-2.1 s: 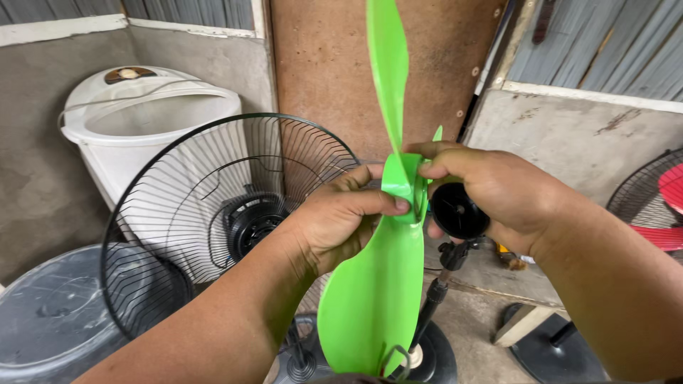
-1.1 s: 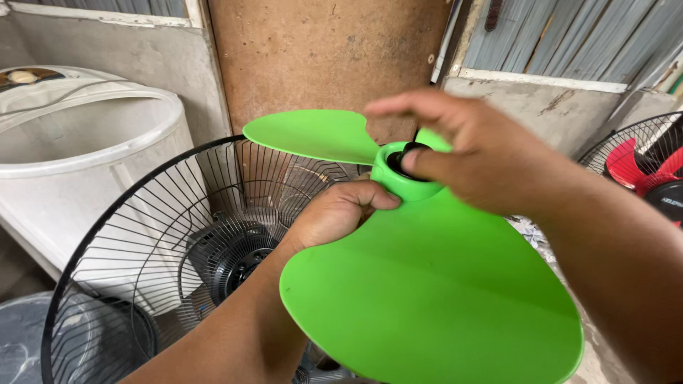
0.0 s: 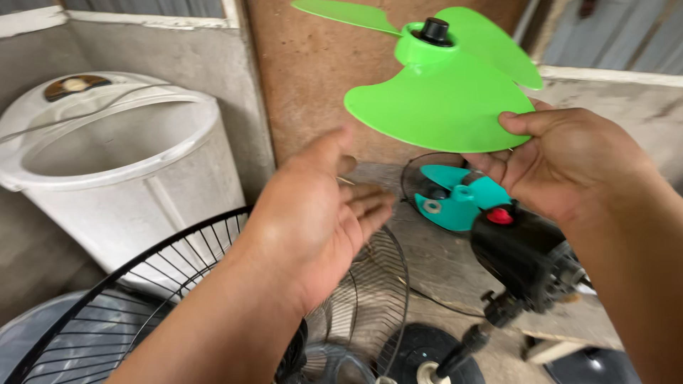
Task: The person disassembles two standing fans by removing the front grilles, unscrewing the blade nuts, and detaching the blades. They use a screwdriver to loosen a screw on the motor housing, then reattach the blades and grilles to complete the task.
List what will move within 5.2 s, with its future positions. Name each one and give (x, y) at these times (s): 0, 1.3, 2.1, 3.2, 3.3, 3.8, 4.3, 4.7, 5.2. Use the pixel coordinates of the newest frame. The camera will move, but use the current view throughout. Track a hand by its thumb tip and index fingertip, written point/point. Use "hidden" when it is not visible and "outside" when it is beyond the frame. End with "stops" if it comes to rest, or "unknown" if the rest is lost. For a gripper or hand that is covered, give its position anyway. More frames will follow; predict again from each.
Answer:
green three-blade fan propeller: (427, 58) (369, 217) (357, 214) stops
black rear grille lock nut: (277, 346) (277, 346) (277, 346) (277, 346) (277, 346) (277, 333) (275, 320) (272, 328) (273, 325)
left hand: (344, 134)/(356, 164) (325, 87)/(350, 95) (220, 236)/(296, 215) outside outside outside outside outside outside
right hand: (507, 105)/(486, 89) (390, 248)/(397, 251) (431, 209)/(427, 199) (395, 276)/(403, 256) (404, 266)/(405, 258) (266, 370)/(306, 368) (247, 336)/(289, 333) (235, 360)/(289, 346) (235, 351)/(263, 344)

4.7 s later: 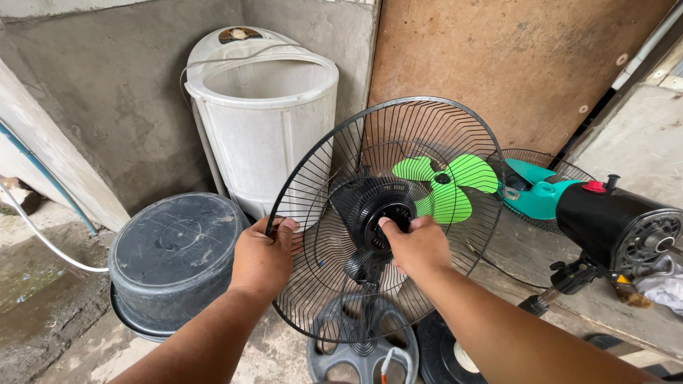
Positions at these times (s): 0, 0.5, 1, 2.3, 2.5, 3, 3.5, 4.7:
right hand: (379, 223)/(403, 235) (374, 223)/(381, 234) (391, 257)/(397, 224) (377, 239)/(405, 240) (389, 255)/(399, 216) (389, 243)/(411, 231) (439, 212)/(430, 221) (445, 222)/(430, 233)

